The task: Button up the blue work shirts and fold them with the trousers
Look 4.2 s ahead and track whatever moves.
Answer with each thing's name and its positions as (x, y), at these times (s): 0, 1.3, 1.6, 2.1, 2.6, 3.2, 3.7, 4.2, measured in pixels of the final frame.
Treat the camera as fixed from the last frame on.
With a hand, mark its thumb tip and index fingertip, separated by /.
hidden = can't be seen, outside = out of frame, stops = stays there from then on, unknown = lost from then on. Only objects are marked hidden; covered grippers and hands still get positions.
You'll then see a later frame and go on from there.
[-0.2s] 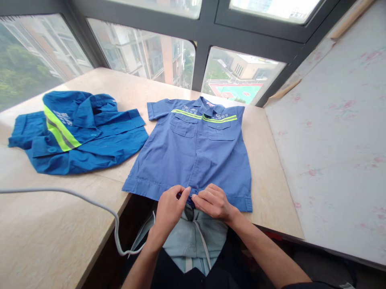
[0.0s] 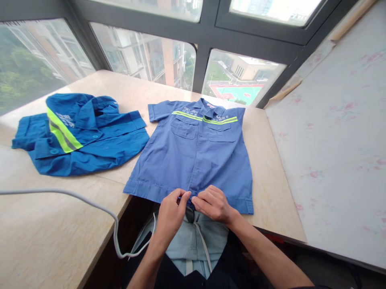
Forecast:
left hand: (190, 192)/(189, 200) (194, 191)/(193, 198) (194, 191)/(189, 195) (195, 190)/(188, 192) (192, 196)/(187, 195) (191, 205)/(189, 203) (172, 197)/(167, 181) (173, 187)/(165, 178)
right hand: (196, 200)/(194, 202) (197, 202)/(198, 206) (196, 204)/(196, 205) (197, 205)/(196, 205) (195, 203)/(194, 202) (197, 205)/(197, 192) (219, 201)/(224, 179) (225, 189)/(223, 173)

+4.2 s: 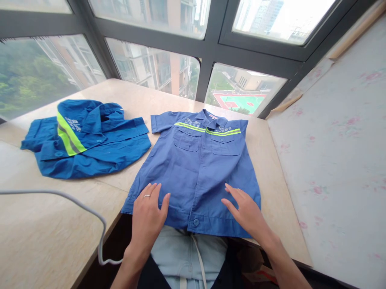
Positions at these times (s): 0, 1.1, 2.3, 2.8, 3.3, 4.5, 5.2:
left hand: (170, 195)/(164, 186) (187, 147)/(182, 137) (196, 186)/(199, 186) (195, 184)/(197, 186) (196, 181)/(197, 183) (195, 178)/(197, 180) (197, 186)/(197, 178)
right hand: (224, 200)/(222, 184) (204, 144)/(204, 137) (201, 186)/(201, 189) (202, 186)/(200, 189) (201, 185)/(197, 188) (201, 185)/(198, 187) (199, 185)/(195, 180)

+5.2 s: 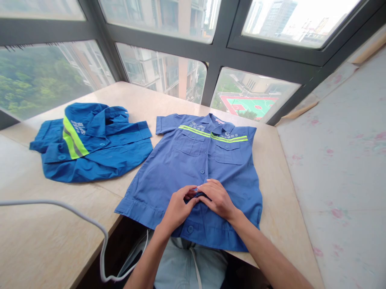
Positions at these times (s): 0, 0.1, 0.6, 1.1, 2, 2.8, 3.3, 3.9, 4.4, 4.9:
left hand: (198, 198)/(199, 188) (197, 198)/(199, 189) (194, 197)/(199, 191) (193, 197)/(199, 192) (197, 199)/(199, 195) (197, 197)/(198, 197) (195, 194)/(198, 197) (195, 190)/(196, 196) (197, 189)/(194, 197) (195, 188)/(195, 187)
right hand: (200, 196)/(197, 191) (200, 196)/(197, 191) (201, 196)/(196, 187) (203, 195)/(196, 189) (204, 194)/(198, 186) (204, 194)/(200, 189) (204, 198)/(197, 197) (202, 199)/(197, 201) stops

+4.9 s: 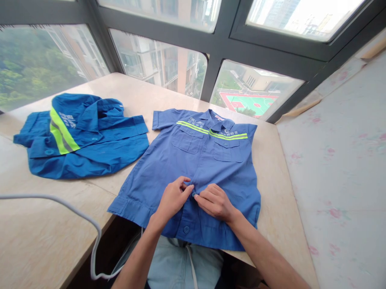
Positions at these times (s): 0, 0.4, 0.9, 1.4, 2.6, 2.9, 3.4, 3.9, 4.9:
left hand: (192, 186)/(192, 185) (190, 196)/(187, 181) (189, 200)/(183, 181) (185, 201)/(178, 181) (164, 189)/(154, 178) (181, 184)/(176, 172) (192, 186)/(187, 171) (191, 185)/(185, 170) (191, 178)/(187, 168)
right hand: (199, 199)/(195, 199) (198, 196)/(199, 176) (217, 202)/(229, 181) (227, 203)/(236, 184) (236, 207)/(241, 188) unknown

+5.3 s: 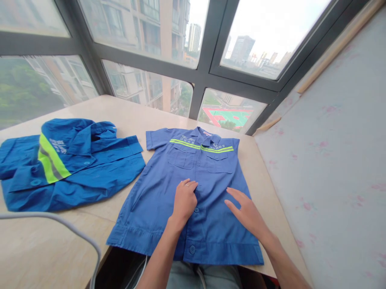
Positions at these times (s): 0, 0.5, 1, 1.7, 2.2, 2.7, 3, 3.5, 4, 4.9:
left hand: (190, 192)/(198, 184) (193, 192)/(199, 183) (195, 186)/(198, 177) (196, 185)/(196, 184) (197, 181)/(198, 180) (197, 180)/(199, 179) (197, 180)/(200, 179) (197, 180)/(200, 179) (202, 188)/(202, 182) (197, 185)/(199, 178)
right hand: (226, 201)/(224, 190) (203, 187)/(188, 180) (208, 188)/(195, 183) (205, 183)/(202, 185) (203, 183)/(200, 184) stops

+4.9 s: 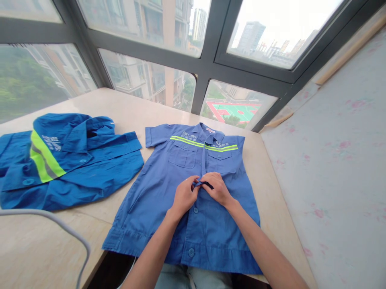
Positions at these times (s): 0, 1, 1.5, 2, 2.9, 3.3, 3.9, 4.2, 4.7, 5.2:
left hand: (198, 186)/(200, 178) (198, 187)/(200, 182) (200, 189)/(200, 180) (198, 188)/(199, 178) (199, 187)/(199, 180) (199, 184)/(198, 178) (198, 181)/(198, 178) (201, 178)/(200, 183) (196, 177)/(195, 178) (198, 191)/(196, 179)

